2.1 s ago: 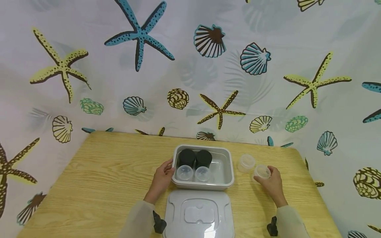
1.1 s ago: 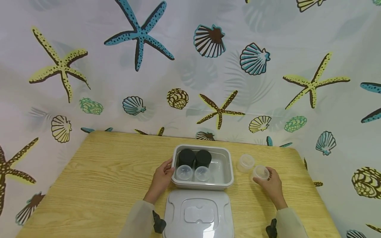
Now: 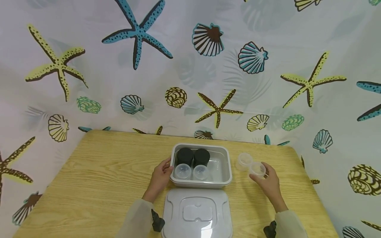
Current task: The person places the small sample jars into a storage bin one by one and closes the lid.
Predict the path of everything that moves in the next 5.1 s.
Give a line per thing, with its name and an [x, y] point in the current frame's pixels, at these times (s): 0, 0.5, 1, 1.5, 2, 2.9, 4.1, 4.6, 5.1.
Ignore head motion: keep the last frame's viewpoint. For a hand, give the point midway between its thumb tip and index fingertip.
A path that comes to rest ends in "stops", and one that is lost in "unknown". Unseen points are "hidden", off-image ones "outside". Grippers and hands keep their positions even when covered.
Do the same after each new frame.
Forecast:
small clear plastic jar: [257, 171] [255, 169] [252, 167] [246, 162] [240, 156] [222, 153] [218, 157] [220, 158] [218, 155]
right hand: [240, 163] [237, 162] [235, 160] [230, 156] [223, 151] [209, 147] [204, 153] [206, 153] [205, 150]

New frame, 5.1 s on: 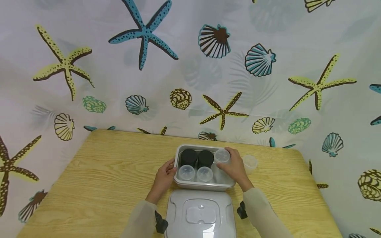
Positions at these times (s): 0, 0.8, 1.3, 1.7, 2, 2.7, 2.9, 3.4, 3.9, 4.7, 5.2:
small clear plastic jar: [222, 157] [222, 160] [220, 166] stops
right hand: [209, 152] [209, 151] [210, 156] [218, 155] [225, 155] [234, 157] [234, 158] [235, 159] [234, 160] stops

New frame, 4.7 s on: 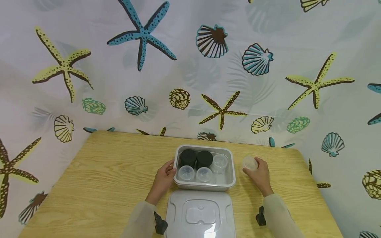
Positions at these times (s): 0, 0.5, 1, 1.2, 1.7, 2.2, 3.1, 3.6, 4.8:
small clear plastic jar: [249, 165] [250, 165] [250, 166] [251, 165] [251, 164] [247, 163] [240, 159] [230, 162] [226, 171]

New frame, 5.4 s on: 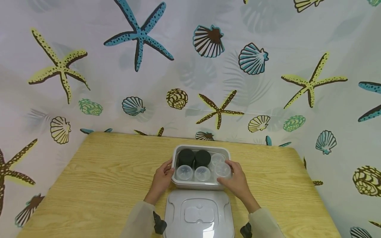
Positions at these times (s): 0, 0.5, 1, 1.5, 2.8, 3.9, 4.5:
right hand: [209, 164] [209, 165] [210, 164] [210, 164] [223, 167] [219, 198] [217, 202]

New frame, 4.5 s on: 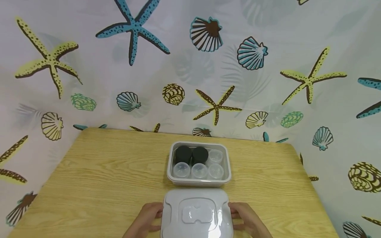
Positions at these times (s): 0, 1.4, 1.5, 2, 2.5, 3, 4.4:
white plastic bin lid: [196, 214] [200, 212] [201, 211] [202, 197] [199, 181] [199, 168] hidden
left hand: [158, 198] [156, 197] [156, 197] [157, 185] [158, 171] [159, 160] unknown
right hand: [214, 199] [221, 196] [221, 196] [221, 185] [217, 172] [214, 161] unknown

